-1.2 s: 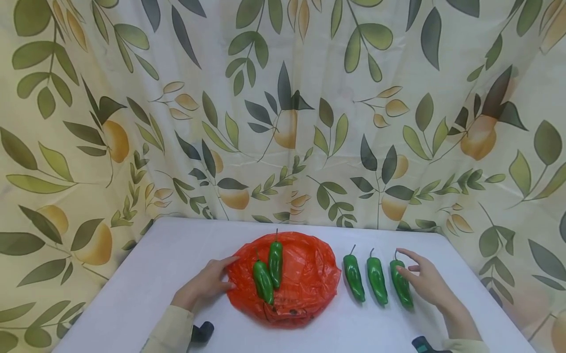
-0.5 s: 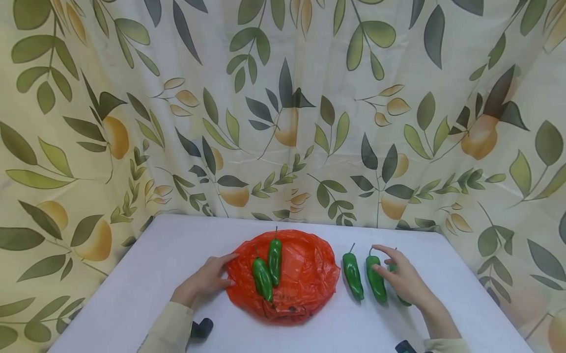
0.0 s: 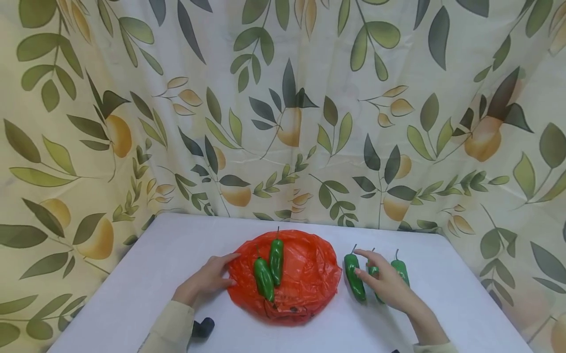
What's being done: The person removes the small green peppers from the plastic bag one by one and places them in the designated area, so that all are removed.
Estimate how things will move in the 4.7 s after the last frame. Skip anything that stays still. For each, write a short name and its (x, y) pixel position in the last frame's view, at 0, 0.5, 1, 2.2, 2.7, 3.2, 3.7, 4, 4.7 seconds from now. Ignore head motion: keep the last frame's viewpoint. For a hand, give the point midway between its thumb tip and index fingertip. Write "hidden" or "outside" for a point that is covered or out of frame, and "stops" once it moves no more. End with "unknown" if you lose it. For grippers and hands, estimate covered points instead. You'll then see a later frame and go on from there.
right hand: (362, 260) (333, 269) (301, 273) (273, 276) (268, 281) (268, 286) (266, 287) (265, 288) (267, 280)

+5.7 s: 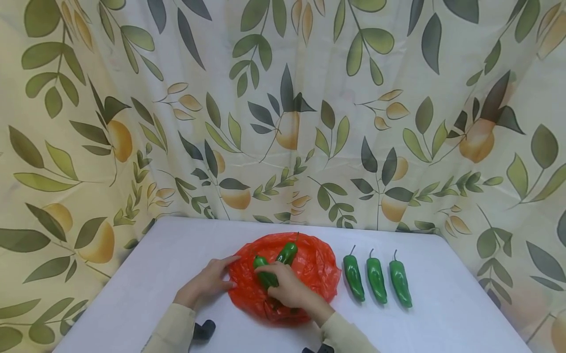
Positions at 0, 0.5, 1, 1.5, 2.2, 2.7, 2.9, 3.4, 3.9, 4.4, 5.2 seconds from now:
small green pepper: (267, 276) (281, 274) (296, 272) (311, 274) (334, 273) (362, 265) (371, 266) (393, 265) (406, 270) (417, 275) (420, 286)
right hand: (270, 279) (286, 270) (301, 267) (315, 268) (338, 265) (366, 255) (375, 254) (397, 252) (412, 258) (423, 263) (426, 272)

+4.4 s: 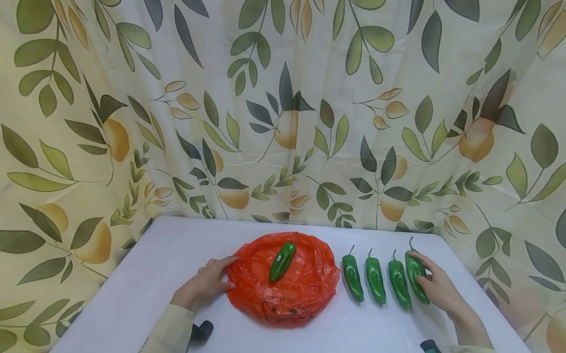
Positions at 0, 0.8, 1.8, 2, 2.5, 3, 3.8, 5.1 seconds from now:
small green pepper: (417, 276) (419, 286) stops
right hand: (423, 263) (425, 272) (426, 266) (428, 263) (420, 253) (408, 250) (366, 258) (299, 265)

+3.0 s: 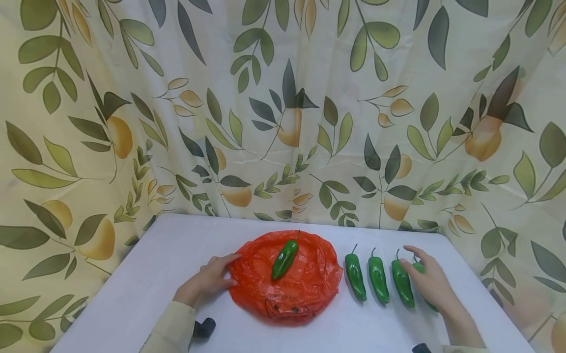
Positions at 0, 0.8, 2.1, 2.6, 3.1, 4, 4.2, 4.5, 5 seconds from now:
small green pepper: (285, 259) (285, 259) (285, 259) (285, 259) (283, 259) (289, 266) (288, 265) (292, 263) (301, 263)
right hand: (411, 250) (369, 258) (302, 264) (295, 257) (295, 250) (293, 254) (294, 254) (297, 253) (306, 253)

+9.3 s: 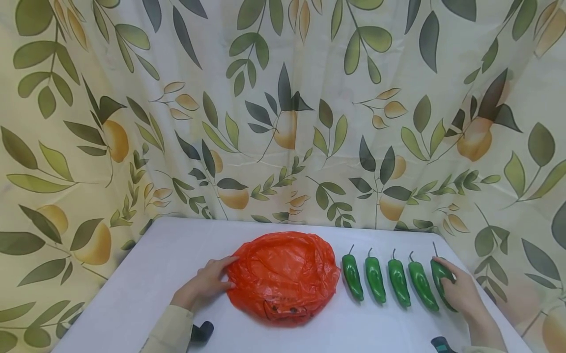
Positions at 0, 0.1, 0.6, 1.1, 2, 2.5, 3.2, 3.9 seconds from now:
right hand: (450, 264) (451, 267) (450, 273) (452, 271) (455, 273) (453, 267) (439, 254) (416, 253)

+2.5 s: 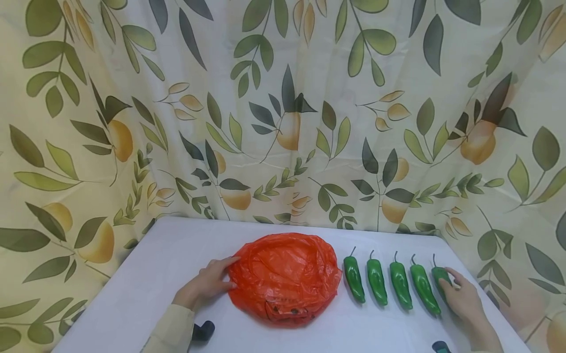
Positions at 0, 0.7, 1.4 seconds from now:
right hand: (455, 270) (441, 257) (419, 256)

